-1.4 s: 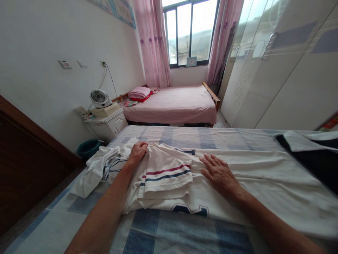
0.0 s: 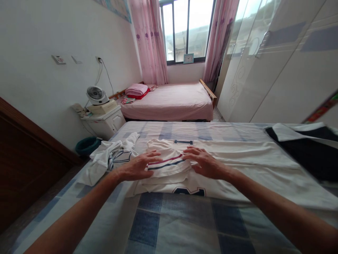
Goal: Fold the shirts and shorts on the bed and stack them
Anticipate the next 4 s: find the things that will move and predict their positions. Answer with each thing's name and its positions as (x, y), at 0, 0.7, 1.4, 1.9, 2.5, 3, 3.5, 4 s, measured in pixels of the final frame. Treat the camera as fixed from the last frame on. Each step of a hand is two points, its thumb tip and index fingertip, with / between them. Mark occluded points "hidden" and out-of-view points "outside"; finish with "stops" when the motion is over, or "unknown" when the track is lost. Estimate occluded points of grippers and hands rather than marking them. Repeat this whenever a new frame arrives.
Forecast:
left hand: (151, 171)/(164, 161) (158, 163)/(162, 163) (149, 153)/(149, 149) (150, 170)/(146, 169) (147, 168)/(147, 161) (158, 161)/(161, 155) (197, 161)/(201, 161) (201, 159)/(200, 161)
right hand: (195, 164)/(182, 159) (184, 148)/(186, 155) (191, 152)/(189, 150) (184, 166)/(185, 162) (187, 165)/(187, 164) (202, 158)/(201, 158) (236, 165)/(235, 167) (245, 163)/(244, 164)

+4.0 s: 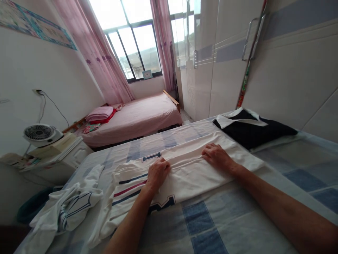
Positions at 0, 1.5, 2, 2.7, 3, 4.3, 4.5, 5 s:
white T-shirt with navy letters and striped sleeves: (182, 169) (180, 171) (181, 173) (181, 172) (180, 171) (215, 159) stops
left hand: (169, 167)/(169, 169) (136, 167)/(134, 163) (120, 178)/(116, 191) (126, 181)/(123, 186) (125, 183)/(126, 182) (207, 179)/(203, 163) unknown
right hand: (204, 156)/(204, 157) (215, 147)/(217, 141) (214, 146)/(216, 140) (212, 146)/(213, 139) (171, 171)/(167, 158) (221, 144)/(223, 133) (223, 149)/(219, 138) (220, 156)/(213, 150)

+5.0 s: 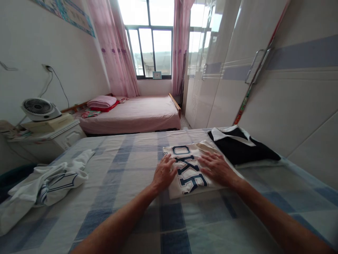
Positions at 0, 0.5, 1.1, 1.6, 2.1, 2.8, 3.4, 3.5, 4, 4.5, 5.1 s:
white T-shirt with navy letters and striped sleeves: (200, 169) (199, 168) (162, 172) (158, 171) (158, 173) (164, 172) (163, 171) (163, 170) (163, 171) (164, 170) (161, 169)
left hand: (177, 167)/(178, 162) (175, 160)/(171, 155) (135, 160)/(136, 147) (139, 193)/(147, 182) (136, 193)/(143, 192) (154, 158)/(154, 152) stops
right hand: (206, 165)/(201, 158) (200, 180)/(196, 169) (223, 160)/(223, 155) (182, 173)/(184, 162) (195, 164)/(192, 160) (174, 153)/(172, 147) (186, 144)/(184, 142) (181, 143)/(182, 144) (180, 151)/(181, 145) (175, 152)/(177, 145) (149, 167)/(153, 155)

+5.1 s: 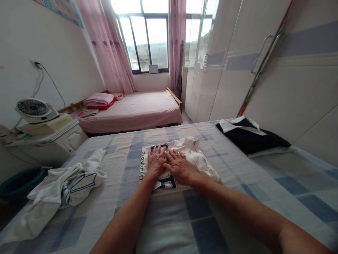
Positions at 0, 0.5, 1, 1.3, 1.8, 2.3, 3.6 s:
white T-shirt with navy letters and striped sleeves: (177, 163) (177, 163) (177, 164) (176, 163) (172, 168) (184, 166) (203, 136)
left hand: (168, 155)/(166, 148) (166, 152)/(165, 148) (168, 155)/(164, 149) (171, 159)/(168, 151) (144, 172)/(141, 164) (156, 164)/(157, 165) (179, 132)/(182, 130)
right hand: (166, 162)/(168, 150) (172, 154)/(169, 148) (175, 154)/(176, 146) (182, 165)/(179, 153) (195, 168)/(193, 157) (169, 232)/(160, 219) (230, 116)/(225, 114)

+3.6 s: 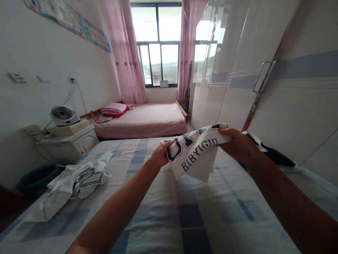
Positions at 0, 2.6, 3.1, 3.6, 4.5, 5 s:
white T-shirt with navy letters and striped sleeves: (196, 147) hidden (252, 148) (251, 153) stops
white T-shirt with bow print: (74, 184) (74, 184) (74, 184) (74, 184) (63, 187) (159, 172)
left hand: (177, 141)/(180, 140) (175, 177)/(178, 178) (175, 177)/(178, 179) (173, 180)/(176, 181) (94, 165)/(93, 164) (145, 155)/(148, 155)

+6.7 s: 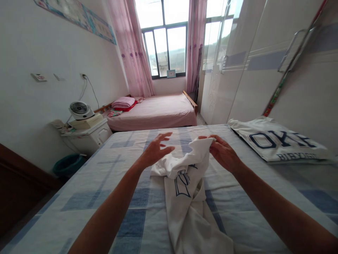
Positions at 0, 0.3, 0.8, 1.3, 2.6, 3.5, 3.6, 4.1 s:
white T-shirt with bow print: (186, 183) (187, 187) (171, 185) (165, 186) (175, 163) (183, 183) (183, 182) (183, 185)
left hand: (175, 148)/(175, 135) (185, 143)/(185, 143) (124, 112)/(127, 118) (118, 119)/(120, 122) (148, 186)/(155, 181) (138, 149)/(134, 145) (136, 149)/(132, 145) (130, 147)/(130, 145)
right hand: (210, 140)/(208, 141) (196, 148)/(195, 139) (196, 192)/(191, 187) (198, 200)/(195, 205) (217, 168)/(214, 164) (220, 145)/(218, 143) (216, 142)/(216, 139) (212, 139)/(212, 139)

